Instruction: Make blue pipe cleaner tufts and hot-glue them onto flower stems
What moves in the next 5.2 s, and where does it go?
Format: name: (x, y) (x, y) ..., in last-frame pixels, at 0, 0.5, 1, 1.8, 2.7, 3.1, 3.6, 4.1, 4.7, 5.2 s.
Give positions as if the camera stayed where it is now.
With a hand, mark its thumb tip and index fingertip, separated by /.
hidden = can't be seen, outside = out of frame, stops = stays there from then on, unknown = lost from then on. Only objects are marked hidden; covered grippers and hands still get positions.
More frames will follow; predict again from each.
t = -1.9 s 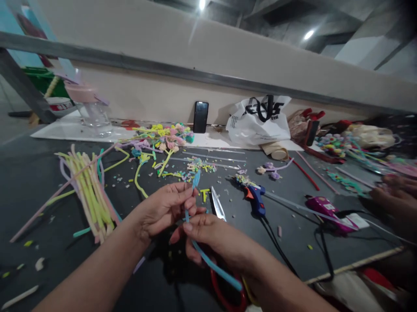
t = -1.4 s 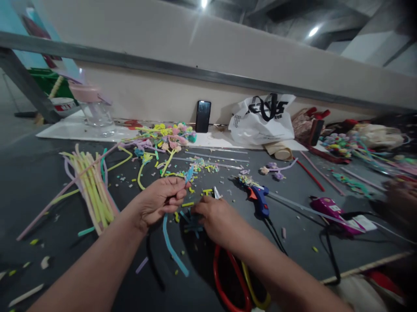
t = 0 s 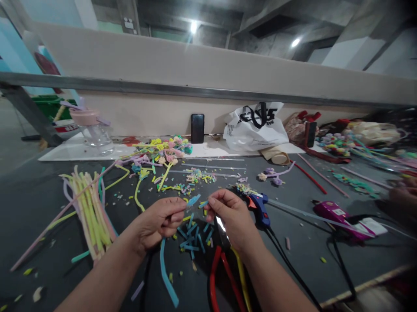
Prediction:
short blue pipe cleaner piece: (204, 204) (198, 205) (199, 207) (198, 208) stops
left hand: (189, 204)/(179, 210) (192, 208)/(183, 213) (194, 209)/(185, 214) (196, 209)/(187, 214) (194, 208)/(185, 212) (196, 209)/(187, 213) (195, 210)/(186, 214) (194, 210)/(186, 215) (195, 212)/(189, 217) (194, 211)/(189, 212)
right hand: (210, 198)/(212, 202) (205, 203)/(205, 203) (205, 203)/(205, 205) (204, 204)/(203, 206) (204, 202)/(200, 198) (199, 208)/(200, 208) (199, 208)/(200, 211) (198, 208)/(197, 206) (201, 210)/(200, 214) (201, 209)/(200, 213)

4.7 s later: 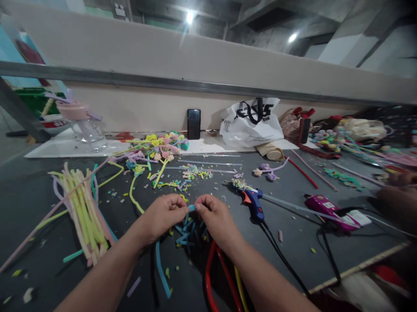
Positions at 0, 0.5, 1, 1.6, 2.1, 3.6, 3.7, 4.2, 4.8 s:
long blue pipe cleaner stem: (157, 247) (158, 246) (159, 247) (173, 238) (173, 227) (175, 227) (170, 226) (170, 229) (169, 231)
blue hot glue gun: (253, 201) (253, 201) (253, 201) (253, 201) (253, 201) (255, 203) (257, 203) (249, 222) (241, 222)
left hand: (192, 208)/(185, 213) (191, 207)/(186, 208) (191, 200)/(187, 214) (189, 204)/(184, 211) (186, 200)/(179, 205) (190, 204)/(181, 217) (191, 203)/(182, 213) (193, 206)/(183, 215) (193, 208)/(183, 216)
right hand: (197, 206)/(196, 210) (197, 204)/(197, 209) (202, 202)/(201, 203) (218, 194)/(216, 184) (173, 246)/(169, 237) (256, 211)/(246, 209) (255, 214)/(243, 205) (247, 240)/(230, 231) (236, 238)/(225, 226)

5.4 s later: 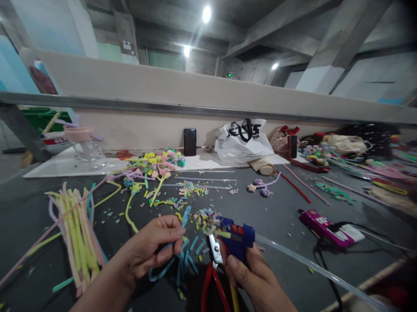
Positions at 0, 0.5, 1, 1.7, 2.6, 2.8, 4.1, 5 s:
long blue pipe cleaner stem: (163, 253) (162, 250) (162, 250) (153, 252) (160, 254) (160, 255) (165, 264) (164, 271)
blue hot glue gun: (234, 237) (254, 226) (253, 223) (247, 222) (253, 230) stops
left hand: (187, 229)/(178, 236) (185, 227)/(175, 238) (182, 226)/(174, 241) (179, 224)/(171, 234) (185, 230)/(176, 239) (186, 230)/(177, 239) (189, 237)/(182, 248) (189, 234)/(181, 243)
right hand: (229, 255)/(221, 235) (252, 227)/(238, 225) (255, 215)/(243, 219) (237, 234)/(237, 242) (201, 234)/(193, 231) (200, 224)/(199, 225) (200, 223)/(198, 225) (197, 224)/(195, 224)

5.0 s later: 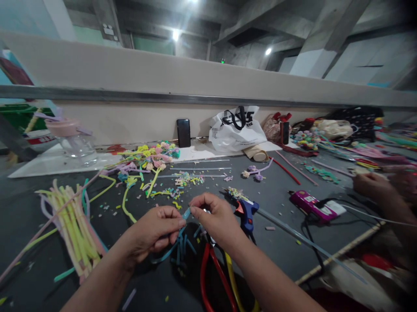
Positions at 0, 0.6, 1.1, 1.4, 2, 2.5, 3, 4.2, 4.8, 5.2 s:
long blue pipe cleaner stem: (164, 253) (163, 255) (164, 256) (165, 257) (164, 258) (163, 258) (162, 256) (162, 260) (178, 249) (175, 237)
short blue pipe cleaner piece: (187, 213) (188, 211) (186, 215) (187, 214) (186, 214) (187, 216) (189, 215) (185, 217) (195, 218) hidden
left hand: (186, 219)/(179, 228) (186, 217)/(176, 228) (186, 217)/(176, 227) (187, 216)/(176, 226) (186, 219)/(178, 226) (186, 219)/(178, 227) (187, 218)/(181, 219) (185, 218)/(178, 224) (194, 223)/(196, 237) (185, 212)/(182, 223)
right hand: (194, 209)/(192, 209) (194, 206)/(191, 205) (192, 206)/(191, 209) (192, 209)/(191, 209) (192, 209)/(191, 210) (192, 210)/(191, 209) (194, 207)/(194, 207) (191, 214)/(193, 212) (199, 212)/(199, 209) (198, 212)/(199, 188)

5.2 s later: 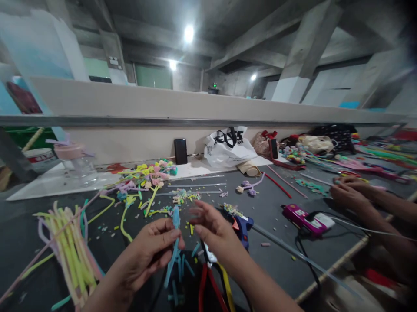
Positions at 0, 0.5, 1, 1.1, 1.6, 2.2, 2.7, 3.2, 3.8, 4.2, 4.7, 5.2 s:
long blue pipe cleaner stem: (174, 255) (178, 253) (172, 259) (173, 260) (172, 263) (170, 276) (168, 280) (164, 280) (156, 274) (153, 277) (155, 279) (160, 274)
blue hot glue gun: (242, 226) (242, 226) (242, 225) (241, 225) (234, 227) (228, 237) (222, 238) (222, 234) (238, 225) (233, 229) (227, 227) (231, 230)
left hand: (182, 230)/(180, 241) (168, 216)/(165, 227) (178, 223)/(174, 236) (178, 223)/(174, 236) (180, 223)/(176, 238) (180, 228)/(175, 236) (181, 228)/(175, 237) (180, 229)/(174, 236) (176, 227)/(171, 229) (173, 226)/(169, 228) (175, 228)/(170, 230) (180, 231)/(176, 237)
right hand: (194, 229)/(195, 206) (192, 307)/(190, 307) (239, 229)/(248, 240) (239, 229)/(246, 240) (236, 230)/(230, 231) (225, 257)/(221, 258) (221, 252)/(216, 241) (221, 248)/(217, 253) (238, 223)/(227, 225) (236, 221)/(232, 224) (217, 240)/(208, 243) (197, 245)/(190, 244)

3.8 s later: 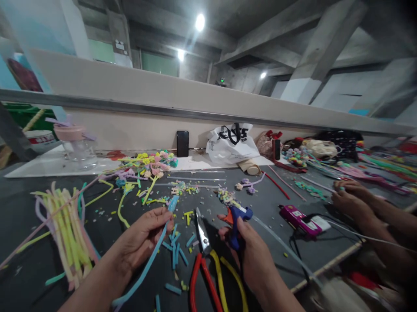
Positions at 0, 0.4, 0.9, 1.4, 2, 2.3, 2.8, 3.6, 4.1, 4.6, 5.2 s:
long blue pipe cleaner stem: (151, 260) (147, 263) (149, 264) (155, 260) (160, 264) (159, 267) (158, 271) stops
blue hot glue gun: (238, 218) (232, 223) (227, 219) (232, 222) stops
left hand: (173, 216)/(169, 218) (171, 215)/(166, 216) (173, 218)/(167, 219) (177, 221)/(173, 226) (179, 225)/(179, 226) (179, 226)/(180, 227) (180, 228)/(178, 232) (182, 229)/(176, 233) (182, 231)/(177, 234) stops
right hand: (236, 218)/(224, 219) (234, 217)/(229, 219) (213, 233)/(204, 235) (193, 236)/(186, 235) (194, 211)/(195, 214) (189, 212)/(190, 213) (191, 213)/(190, 215) (192, 215)/(193, 218) (191, 216)/(191, 219) (191, 217)/(193, 220) (190, 216)/(194, 216)

